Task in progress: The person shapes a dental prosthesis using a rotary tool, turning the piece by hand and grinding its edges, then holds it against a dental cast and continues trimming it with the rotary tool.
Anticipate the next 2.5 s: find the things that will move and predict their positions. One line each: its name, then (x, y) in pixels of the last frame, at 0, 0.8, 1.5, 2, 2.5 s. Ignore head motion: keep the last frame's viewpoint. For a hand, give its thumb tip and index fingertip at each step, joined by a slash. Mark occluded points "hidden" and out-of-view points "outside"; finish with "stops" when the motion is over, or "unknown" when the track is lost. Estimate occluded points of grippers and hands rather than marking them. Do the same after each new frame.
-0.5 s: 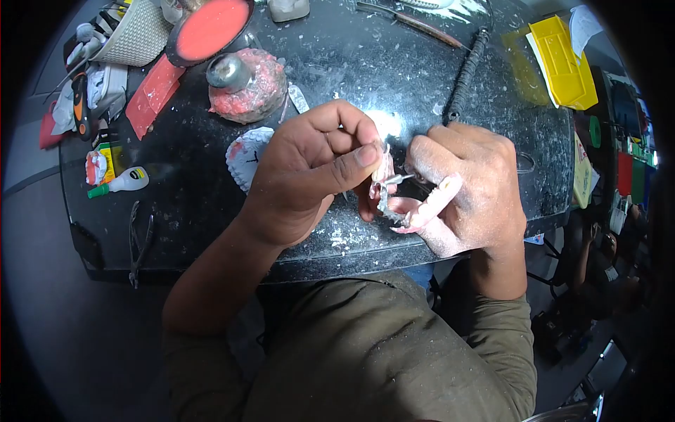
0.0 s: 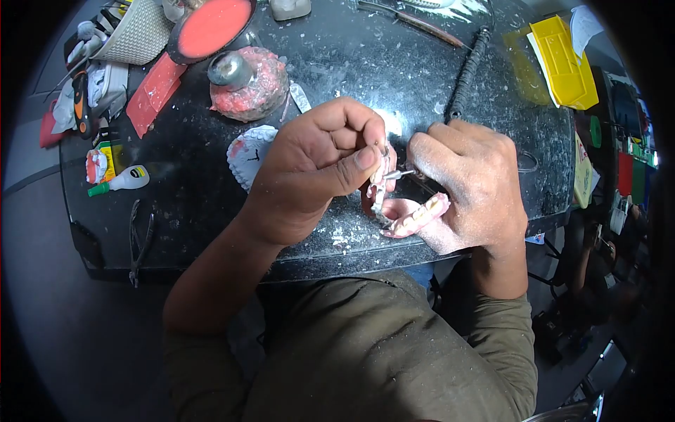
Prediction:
pink partial denture with metal frame: (399, 209) (397, 166) (396, 155) (388, 158) (387, 163)
rotary handpiece with coiled cord: (422, 174) (485, 175) (478, 173) (497, 153) (467, 104)
left hand: (367, 154)/(374, 139) (363, 122)/(369, 115) (365, 125)/(372, 103) (368, 134)/(373, 100) (367, 133)/(376, 100)
right hand: (382, 211)/(430, 167) (423, 166)/(434, 146) (420, 159)/(433, 145) (418, 174)/(452, 131) (452, 101)/(461, 84)

